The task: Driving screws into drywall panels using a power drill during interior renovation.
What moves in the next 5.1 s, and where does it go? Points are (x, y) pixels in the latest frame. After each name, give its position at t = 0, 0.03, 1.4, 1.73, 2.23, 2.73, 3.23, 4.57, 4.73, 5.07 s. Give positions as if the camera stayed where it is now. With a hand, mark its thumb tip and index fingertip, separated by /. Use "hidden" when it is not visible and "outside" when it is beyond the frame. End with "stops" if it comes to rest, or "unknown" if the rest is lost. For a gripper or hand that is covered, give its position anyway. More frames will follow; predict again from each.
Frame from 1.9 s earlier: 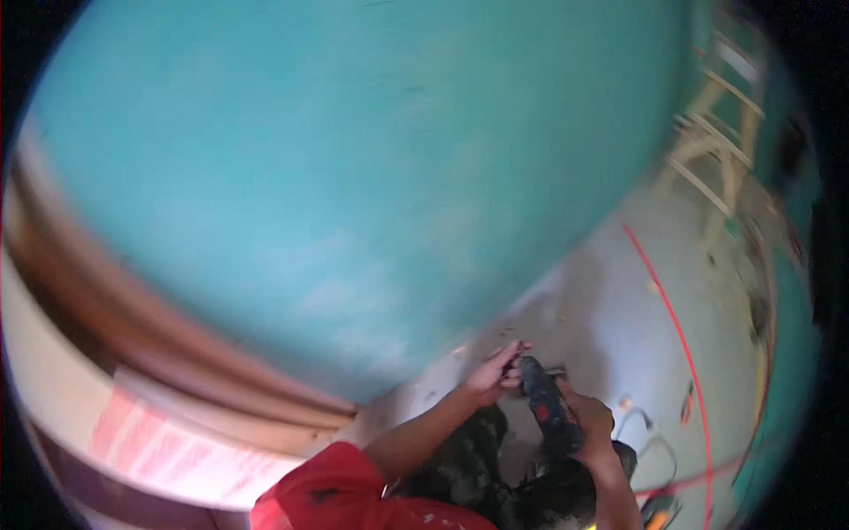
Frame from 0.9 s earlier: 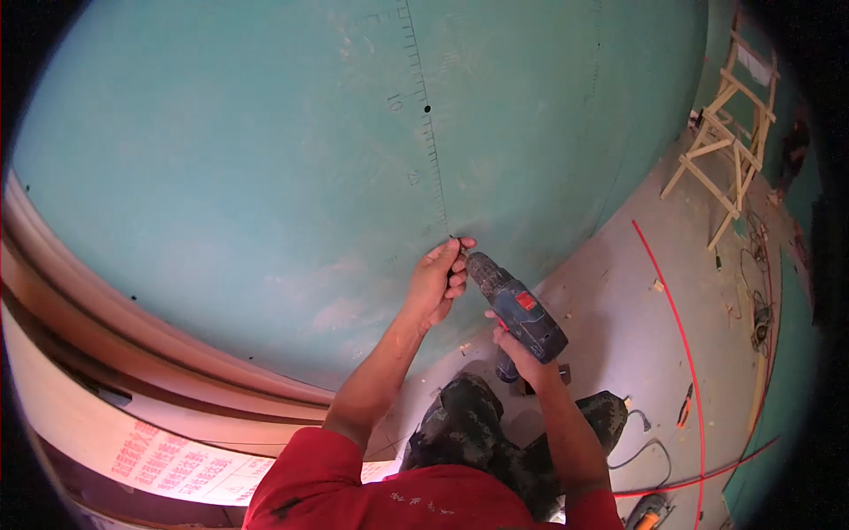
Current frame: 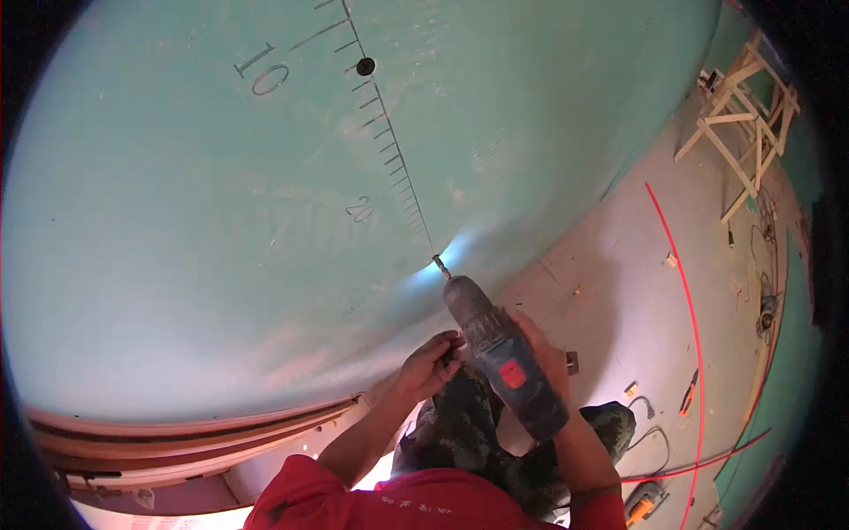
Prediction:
cordless power drill: (508, 364) (510, 364) (499, 370) (492, 364) (480, 365) (474, 348) (506, 363) (509, 354) (491, 352) (488, 349)
black drywall screw: hidden hidden (451, 312) (447, 303) (447, 303) (456, 286) (464, 271) stops
black drywall screw: hidden hidden hidden hidden hidden hidden (449, 293) (489, 318) (472, 316) (472, 314)
left hand: (444, 346)/(453, 339) (443, 344)/(452, 336) (447, 305)/(457, 310) (443, 304)/(455, 305) (420, 340)/(426, 337) (422, 320)/(429, 323) (443, 298)/(453, 303) (365, 282)/(359, 260) (334, 280)/(330, 260) (317, 281)/(311, 263)
right hand: (489, 366)/(508, 312) (488, 367)/(510, 312) (478, 390)/(485, 364) (467, 386)/(470, 367) (462, 379)/(481, 340) (466, 390)/(479, 334) (489, 384)/(492, 372) (500, 356)/(497, 355) (486, 352)/(481, 352) (480, 349)/(479, 348)

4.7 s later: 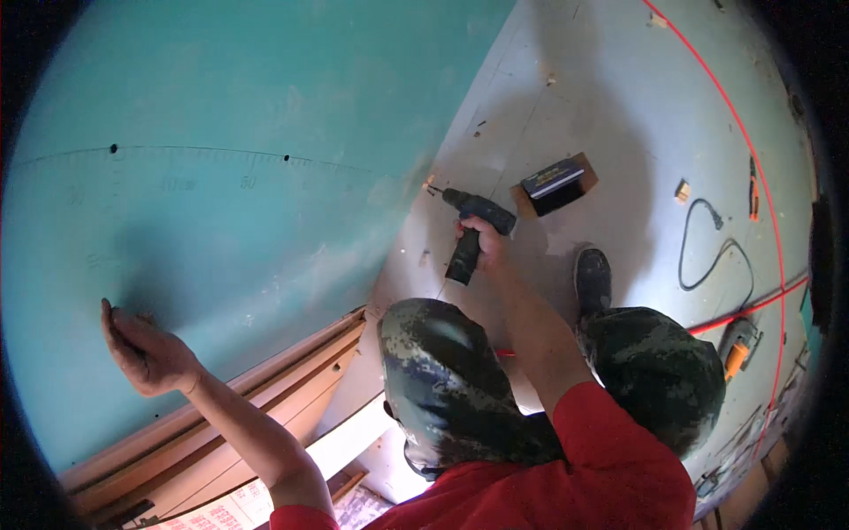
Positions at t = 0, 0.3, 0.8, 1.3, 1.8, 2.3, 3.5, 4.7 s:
cordless power drill: (478, 217) (473, 214) (473, 215) (468, 215) (466, 213) (487, 214) (459, 226) (454, 214)
left hand: (118, 315)/(105, 301) (107, 330)/(98, 317) (104, 351)/(93, 342) (91, 355)/(81, 351) (93, 358)/(80, 355) (336, 242)/(338, 239) (391, 184)/(402, 186) (256, 274)/(247, 253)
right hand: (470, 221)/(465, 223) (461, 219)/(462, 218) (461, 222)/(461, 223) (461, 225)/(460, 225) (456, 221)/(456, 220) (478, 225)/(469, 222) (441, 248)/(434, 237) (434, 234)/(435, 233)

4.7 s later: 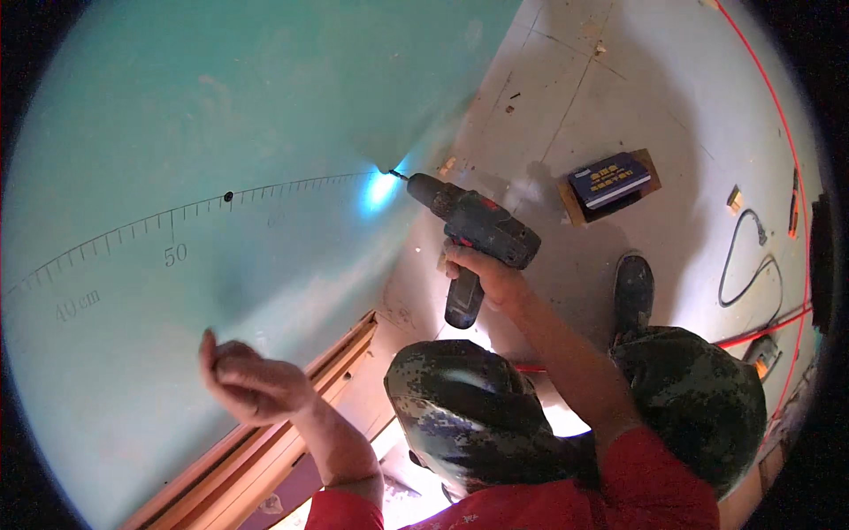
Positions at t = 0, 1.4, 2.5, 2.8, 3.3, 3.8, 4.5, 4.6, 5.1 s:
cordless power drill: (478, 225) (462, 334) (408, 485) (438, 428) (430, 470) (421, 475) (469, 436) (470, 416) (458, 362)
left hand: (218, 360)/(203, 327) (373, 385)/(361, 359) (320, 370)/(336, 361) (277, 320)/(296, 342) (259, 312)/(282, 331) (279, 289)/(296, 318) (329, 274)/(346, 304) (334, 277)/(352, 306) (334, 262)/(352, 291)
right hand: (451, 254)/(452, 250) (444, 391)/(420, 357) (419, 508)/(413, 490) (433, 468)/(426, 438) (421, 505)/(413, 469) (414, 514)/(373, 463) (442, 476)/(437, 434) (446, 461)/(433, 414) (437, 424)/(417, 350)

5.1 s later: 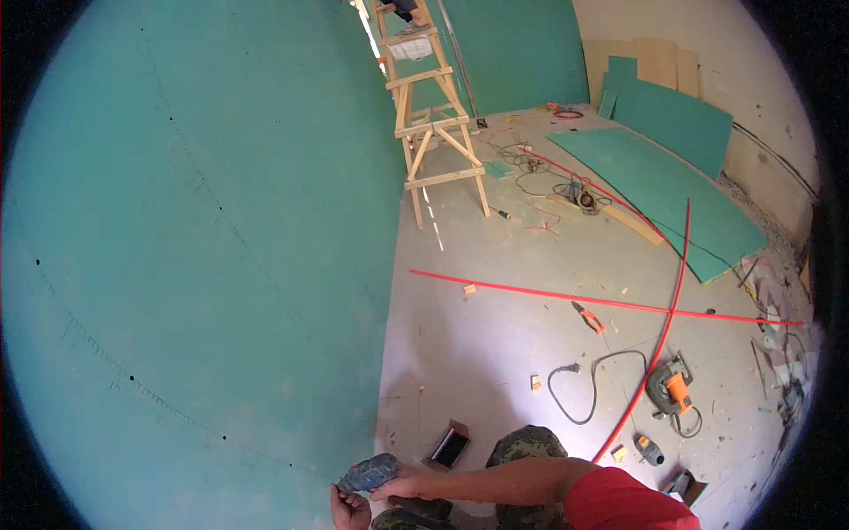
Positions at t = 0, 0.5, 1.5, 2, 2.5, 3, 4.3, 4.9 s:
cordless power drill: (369, 474) (367, 470) (364, 463) (385, 446) (368, 488) (353, 477) (385, 428) (374, 436)
black drywall screw: hidden hidden hidden hidden hidden (278, 497) hidden (295, 427)
left hand: (329, 489)/(338, 495) (323, 486)/(334, 492) (313, 483)/(322, 480) (349, 495)/(356, 489) outside outside (337, 425)/(339, 419) (281, 426)/(296, 418)
right hand: (372, 499)/(359, 480) (368, 494)/(362, 485) (355, 485)/(355, 489) (384, 468)/(379, 472) (367, 511)/(359, 518) (353, 501)/(346, 505) (369, 445)/(359, 447) (362, 459)/(352, 452)

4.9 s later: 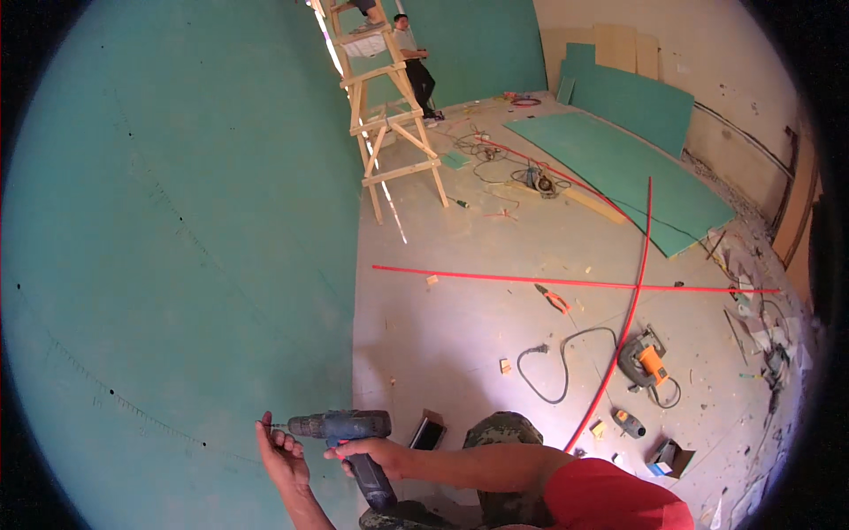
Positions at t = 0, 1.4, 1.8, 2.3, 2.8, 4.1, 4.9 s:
cordless power drill: (348, 428) outside outside outside outside outside outside
black drywall screw: (271, 425) outside outside outside outside hidden hidden
left hand: (257, 426)/(271, 417) outside outside outside outside outside outside
right hand: (338, 451)/(328, 446) (407, 526)/outside (403, 528)/outside outside outside outside outside

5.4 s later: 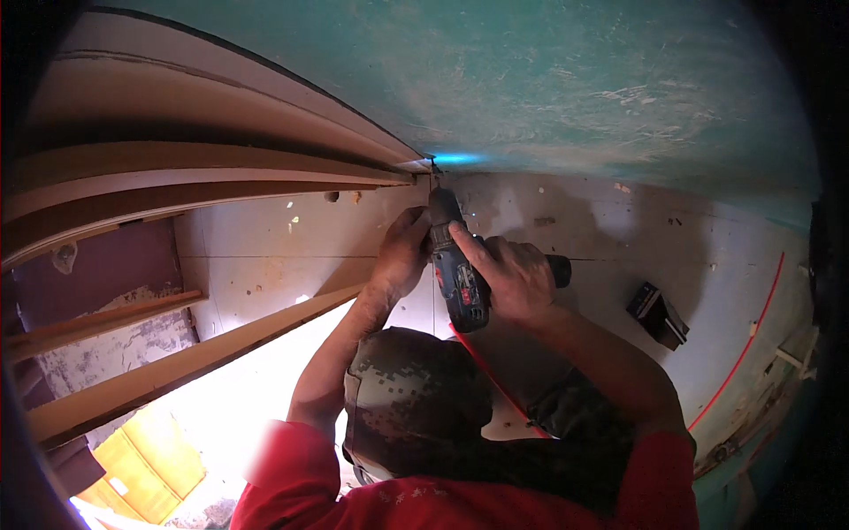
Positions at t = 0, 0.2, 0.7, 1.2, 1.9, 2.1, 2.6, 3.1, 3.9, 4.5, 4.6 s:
cordless power drill: (458, 265) (455, 261) (456, 257) (484, 309) (455, 339) (458, 328) (438, 314) (428, 311) (667, 492) (741, 456) (757, 436)
black drywall screw: hidden hidden hidden (418, 188) (406, 136) (395, 131) (393, 127) (386, 125) hidden hidden hidden
left hand: (427, 215)/(439, 210) (424, 209)/(433, 204) (420, 188)/(433, 191) (403, 177)/(417, 183) (397, 148)/(435, 153) (391, 166)/(430, 181) (386, 287)/(438, 286) (406, 286)/(434, 283) (625, 295)/(635, 294) (633, 302)/(623, 314) (587, 292)/(577, 296)
right hand: (485, 271)/(462, 229) (483, 267)/(459, 225) (481, 264)/(454, 223) (519, 299)/(479, 265) (490, 344)/(471, 286) (500, 331)/(472, 277) (486, 311)/(439, 261) (486, 311)/(437, 251) (626, 515)/(707, 464) (732, 463)/(732, 446) (749, 446)/(749, 429)

